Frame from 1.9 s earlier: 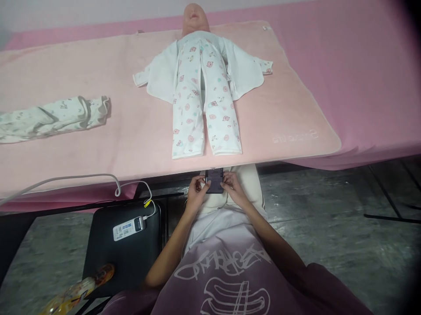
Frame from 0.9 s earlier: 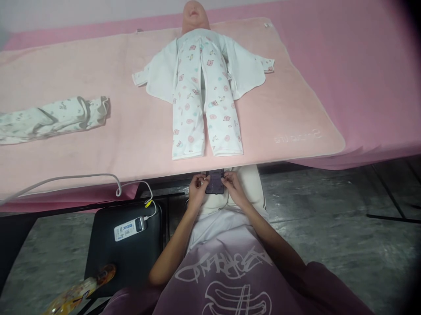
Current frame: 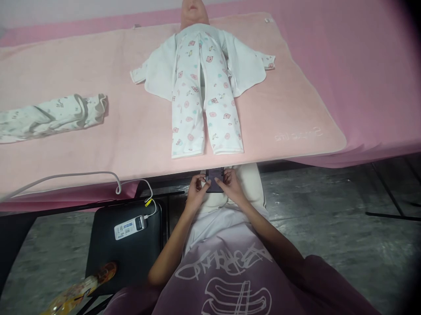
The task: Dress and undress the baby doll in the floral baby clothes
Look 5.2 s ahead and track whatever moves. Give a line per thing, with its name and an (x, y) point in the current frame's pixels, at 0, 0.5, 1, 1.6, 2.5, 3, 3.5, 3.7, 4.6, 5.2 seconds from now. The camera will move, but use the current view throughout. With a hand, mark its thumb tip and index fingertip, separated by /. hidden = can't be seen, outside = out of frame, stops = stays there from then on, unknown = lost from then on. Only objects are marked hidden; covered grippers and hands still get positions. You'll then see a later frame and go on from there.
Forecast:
white baby pants with pink floral print: (205, 88) (205, 88) (205, 88) (205, 88) (205, 88) (205, 88) (205, 88) (204, 96) (203, 110) (206, 121)
left hand: (210, 181)/(205, 178) (207, 177)/(206, 178) (208, 176)/(206, 178) (206, 177)/(205, 179) (202, 179)/(203, 179) (152, 207)/(173, 207) (194, 35)/(196, 28) (200, 43)/(201, 32) (190, 55)/(177, 59) (191, 99)/(182, 94)
right hand: (216, 178)/(224, 174) (216, 184)/(224, 174) (215, 184)/(225, 174) (216, 182)/(224, 174) (225, 179)/(228, 175) (249, 187)/(253, 193) (221, 53)/(232, 65) (198, 43)/(208, 41) (199, 52)/(215, 49) (212, 98)/(221, 88)

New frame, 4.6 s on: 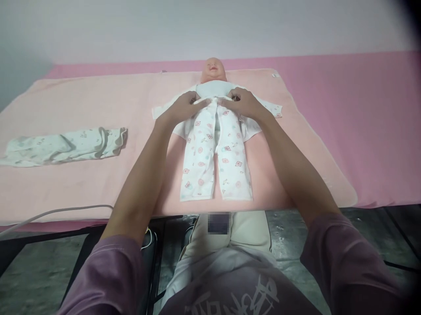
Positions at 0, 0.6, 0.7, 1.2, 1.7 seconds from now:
white baby pants with pink floral print: (216, 147) (218, 158) (218, 162) (218, 168) (220, 178)
left hand: (209, 105)/(198, 106) (207, 142)/(198, 135) (206, 153)/(201, 136) (208, 187)/(201, 150) (206, 195)/(202, 172)
right hand: (218, 103)/(232, 100) (227, 143)/(235, 132) (229, 155)/(232, 134) (232, 182)/(231, 143) (235, 190)/(242, 175)

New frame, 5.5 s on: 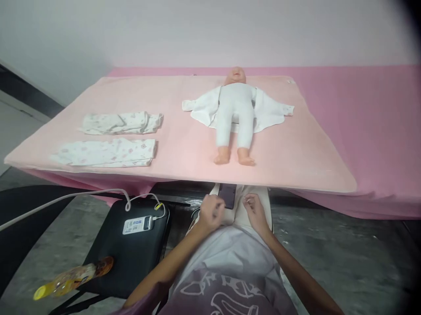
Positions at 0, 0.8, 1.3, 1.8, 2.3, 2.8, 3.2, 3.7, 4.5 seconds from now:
left hand: (224, 207)/(226, 205) (221, 193)/(218, 187) (221, 192)/(219, 187) (221, 192)/(219, 187) (224, 192)/(220, 187) (223, 189)/(220, 187) (223, 197)/(220, 187) (221, 190)/(220, 187) (222, 194)/(220, 187)
right hand: (243, 199)/(244, 198) (232, 195)/(236, 190) (229, 193)/(237, 191) (234, 190)/(238, 190) (236, 191)/(238, 190) (233, 191)/(238, 190) (232, 189)/(238, 190) (236, 194)/(237, 189) (232, 200)/(237, 190)

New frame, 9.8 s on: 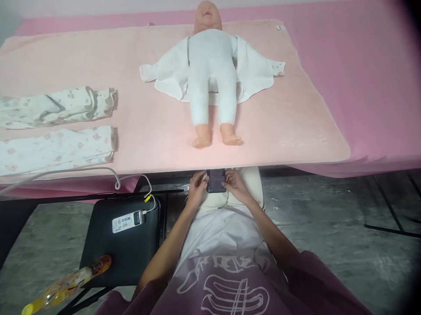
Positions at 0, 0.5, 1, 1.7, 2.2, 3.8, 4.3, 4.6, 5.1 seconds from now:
right hand: (221, 183)/(226, 175) (217, 180)/(225, 174) (224, 175)/(225, 174) (224, 176)/(226, 175) (225, 177)/(226, 175) (222, 176)/(226, 177) (225, 176)/(226, 178) (225, 175)/(226, 178) (229, 179)/(229, 183)

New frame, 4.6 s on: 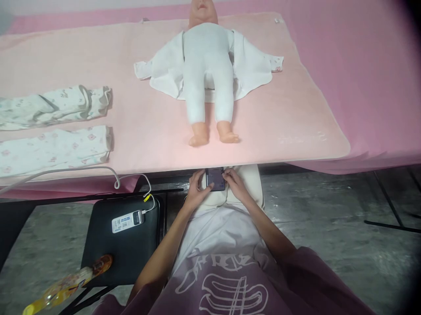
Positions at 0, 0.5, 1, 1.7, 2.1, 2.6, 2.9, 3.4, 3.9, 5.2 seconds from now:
left hand: (213, 183)/(206, 171) (209, 177)/(206, 172) (207, 174)/(207, 172) (207, 178)/(206, 172) (207, 177)/(207, 171) (213, 179)/(206, 171) (209, 179)/(206, 171) (209, 181)/(207, 172) (206, 177)/(206, 172) (207, 175)/(206, 171)
right hand: (224, 174)/(225, 177) (228, 177)/(228, 181) (226, 180)/(228, 185) (220, 178)/(227, 173) (220, 179)/(226, 171) (219, 178)/(225, 171) (218, 181)/(225, 171) (221, 179)/(225, 171) (223, 177)/(225, 172) (221, 173)/(224, 173)

